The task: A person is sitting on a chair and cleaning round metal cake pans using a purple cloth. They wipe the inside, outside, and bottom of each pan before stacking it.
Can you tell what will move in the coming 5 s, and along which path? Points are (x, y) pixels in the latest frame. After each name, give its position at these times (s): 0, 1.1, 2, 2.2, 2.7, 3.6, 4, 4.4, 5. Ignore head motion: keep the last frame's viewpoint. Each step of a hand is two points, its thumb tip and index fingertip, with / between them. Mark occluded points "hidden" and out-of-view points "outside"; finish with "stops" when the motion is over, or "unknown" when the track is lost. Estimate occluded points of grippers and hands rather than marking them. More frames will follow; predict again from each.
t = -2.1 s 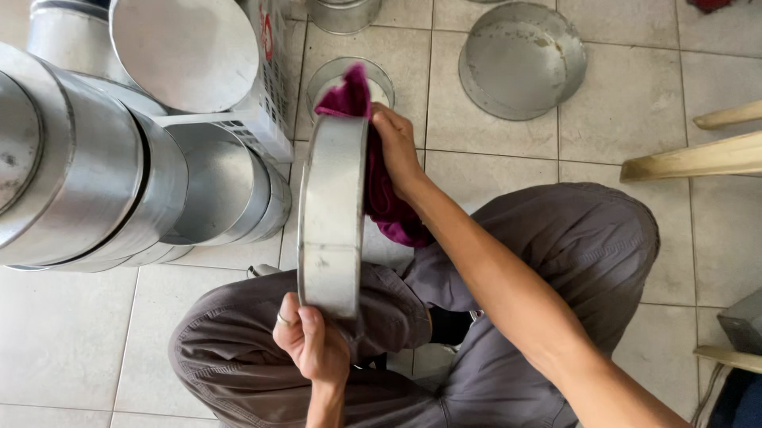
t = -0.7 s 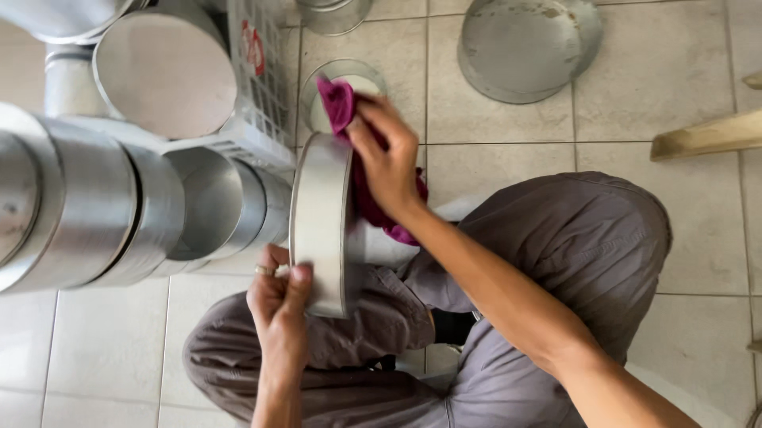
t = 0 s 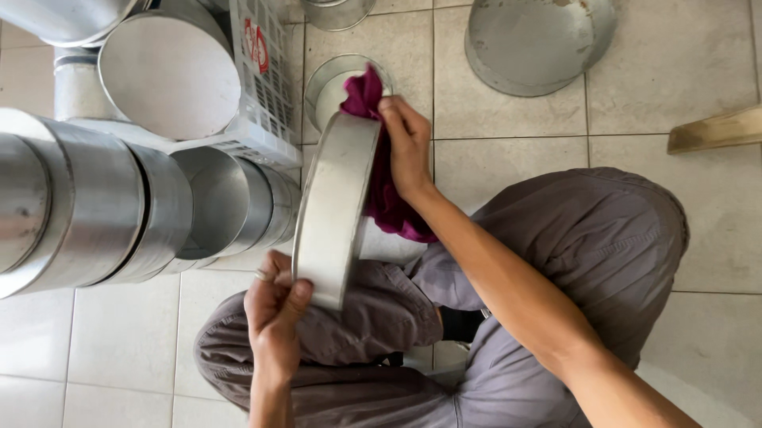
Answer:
large round metal cake pan: (336, 208) (314, 201) (289, 206) (309, 245) (276, 208) (323, 258) (322, 234) (330, 235) (317, 273)
purple cloth: (383, 172) (367, 190) (341, 219) (367, 188) (330, 216) (352, 209) (426, 182) (420, 271) (362, 260)
left hand: (307, 285)/(299, 303) (291, 244)/(299, 240) (240, 282)/(243, 286) (263, 293)/(276, 294) (246, 274)/(253, 262) (303, 281)/(305, 309) (212, 257)/(224, 267) (261, 265)/(296, 227) (288, 304)/(257, 234)
right hand: (385, 111)/(388, 133) (350, 229)/(337, 211) (309, 303)/(287, 293) (316, 194)/(298, 181) (293, 294)/(290, 283) (320, 172)/(324, 191) (387, 148)/(392, 151) (358, 285)/(375, 272) (331, 262)/(334, 241)

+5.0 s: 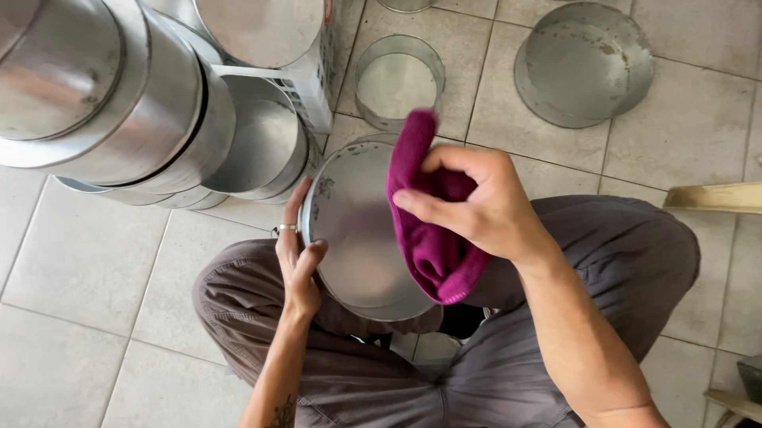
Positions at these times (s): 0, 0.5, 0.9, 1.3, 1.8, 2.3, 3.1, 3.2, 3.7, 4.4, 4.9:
large round metal cake pan: (369, 232) (398, 245) (402, 224) (402, 213) (397, 230) (362, 218) (352, 198) (355, 194) (359, 195) (374, 196) (357, 213)
purple cloth: (431, 226) (382, 210) (432, 255) (427, 250) (445, 225) (430, 223) (397, 209) (401, 201) (443, 183) (471, 154) (426, 188)
left hand: (324, 257)/(305, 181) (340, 265)/(325, 193) (336, 239)/(333, 179) (339, 231)/(337, 178) (363, 270)/(322, 196) (347, 283)/(304, 211) (325, 274)/(271, 202) (331, 276)/(276, 204) (341, 253)/(288, 188) (348, 266)/(312, 181) (311, 273)/(278, 189)
right hand: (400, 220)/(405, 201) (396, 242)/(373, 212) (358, 302)/(341, 279) (360, 255)/(348, 231) (340, 205)/(340, 197) (380, 282)/(372, 281) (401, 251)/(392, 237) (396, 250)/(397, 236) (424, 250)/(405, 240) (429, 177)/(420, 178) (424, 183)/(416, 185)

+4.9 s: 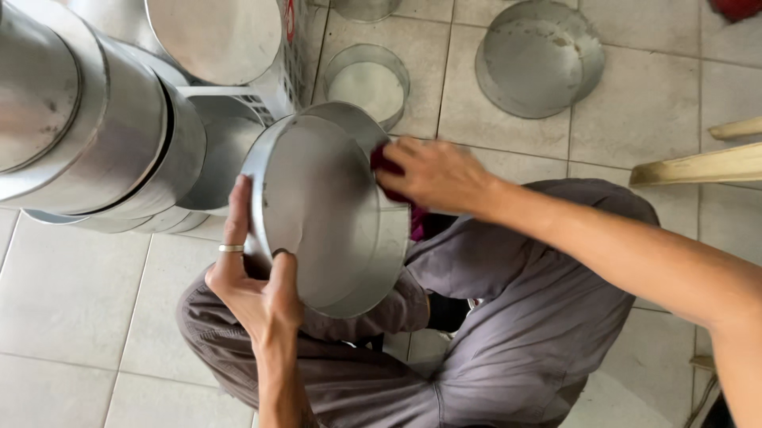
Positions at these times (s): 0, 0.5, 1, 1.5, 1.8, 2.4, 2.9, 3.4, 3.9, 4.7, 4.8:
large round metal cake pan: (329, 210) (337, 216) (330, 236) (340, 254) (338, 206) (380, 244) (376, 227) (370, 197) (322, 98) (320, 87) (308, 117)
purple cloth: (399, 184) (394, 148) (378, 152) (378, 153) (403, 166) (387, 143) (399, 129) (422, 106) (387, 211) (373, 189) (389, 204)
left hand: (289, 272)/(248, 193) (273, 280)/(235, 201) (274, 310)/(224, 222) (315, 337)/(259, 282) (364, 319)/(284, 292) (351, 205)/(352, 150) (340, 230)/(341, 149) (325, 255)/(299, 177) (314, 220)/(274, 229) (317, 217)/(295, 247) (311, 249)/(268, 270)
right hand: (396, 180)/(389, 182) (390, 147)/(391, 137) (380, 156)/(383, 134) (371, 158)/(374, 125) (396, 162)/(399, 152) (359, 174)/(370, 117) (386, 132)/(394, 116) (434, 112)/(427, 96) (377, 188)/(366, 197) (348, 195)/(341, 199) (385, 171)/(370, 177)

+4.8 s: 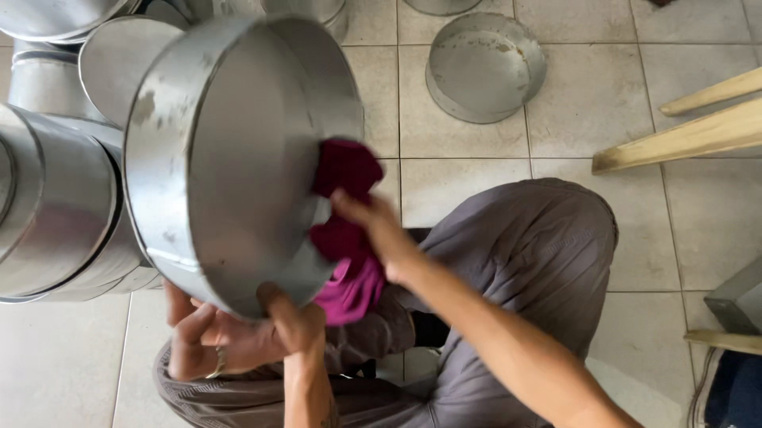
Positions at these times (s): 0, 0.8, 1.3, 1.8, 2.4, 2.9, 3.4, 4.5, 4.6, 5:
large round metal cake pan: (244, 166) (350, 222) (353, 192) (364, 251) (361, 255) (352, 282) (315, 288) (286, 238) (265, 242) (296, 265)
purple cloth: (348, 232) (397, 252) (368, 249) (369, 195) (378, 186) (346, 282) (321, 246) (349, 251) (354, 245) (297, 206)
left hand: (261, 297)/(213, 328) (305, 228)/(316, 218) (344, 244)/(354, 225) (354, 305)/(365, 329) (356, 327)/(363, 342) (338, 325)/(314, 285) (290, 326)/(298, 355) (217, 301)/(244, 298) (181, 325)/(206, 317) (274, 292)/(279, 323)
right hand: (336, 202)/(327, 208) (403, 276)/(407, 265) (367, 291)/(358, 238) (356, 200)/(354, 184) (366, 172)/(361, 178) (354, 296)/(345, 268) (318, 223)/(313, 228) (320, 356)/(293, 331) (343, 314)/(328, 288) (294, 248)/(275, 253)

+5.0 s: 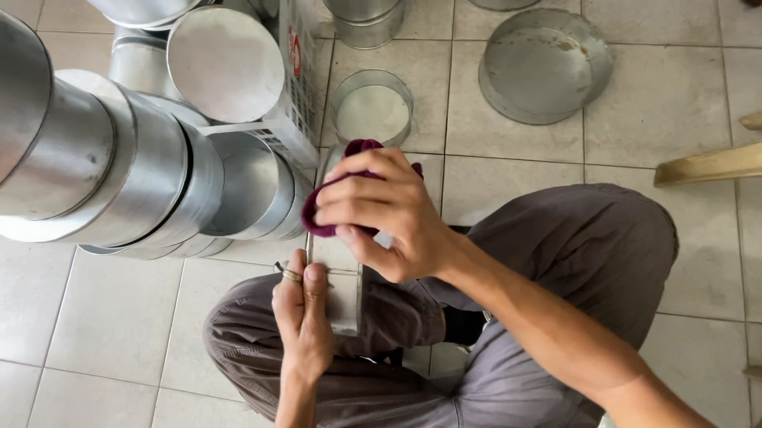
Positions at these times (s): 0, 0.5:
large round metal cake pan: (336, 247) (311, 170)
purple cloth: (345, 190) (407, 199)
left hand: (314, 271)/(315, 300) (246, 272)/(277, 276)
right hand: (340, 230)/(321, 233) (413, 148)/(382, 150)

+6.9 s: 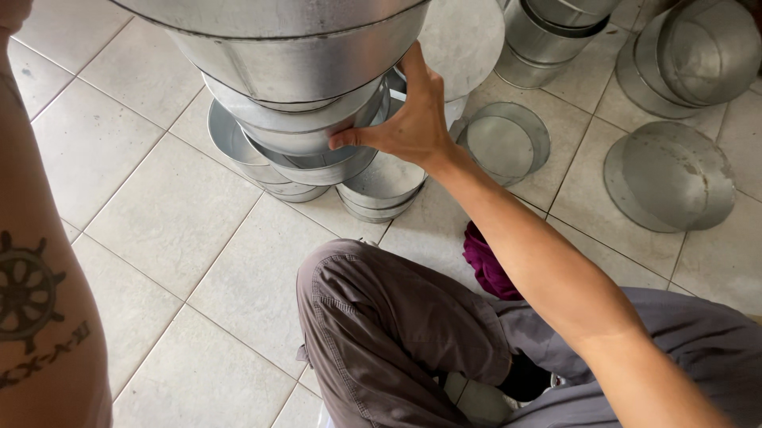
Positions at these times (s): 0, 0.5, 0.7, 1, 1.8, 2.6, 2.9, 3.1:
large round metal cake pan: hidden hidden hidden (1, 208) (96, 223) (119, 202) stops
stack of upside-down metal cake pans: (300, 89) (184, 147) (108, 230) (147, 283) (227, 237) (222, 230) stops
right hand: (331, 156)/(379, 48) (238, 211)/(273, 88) (173, 284)/(184, 177) (198, 299)/(189, 215) (253, 250)/(241, 212) (314, 268)/(298, 256) (499, 245)/(485, 234) (552, 253)/(560, 222)

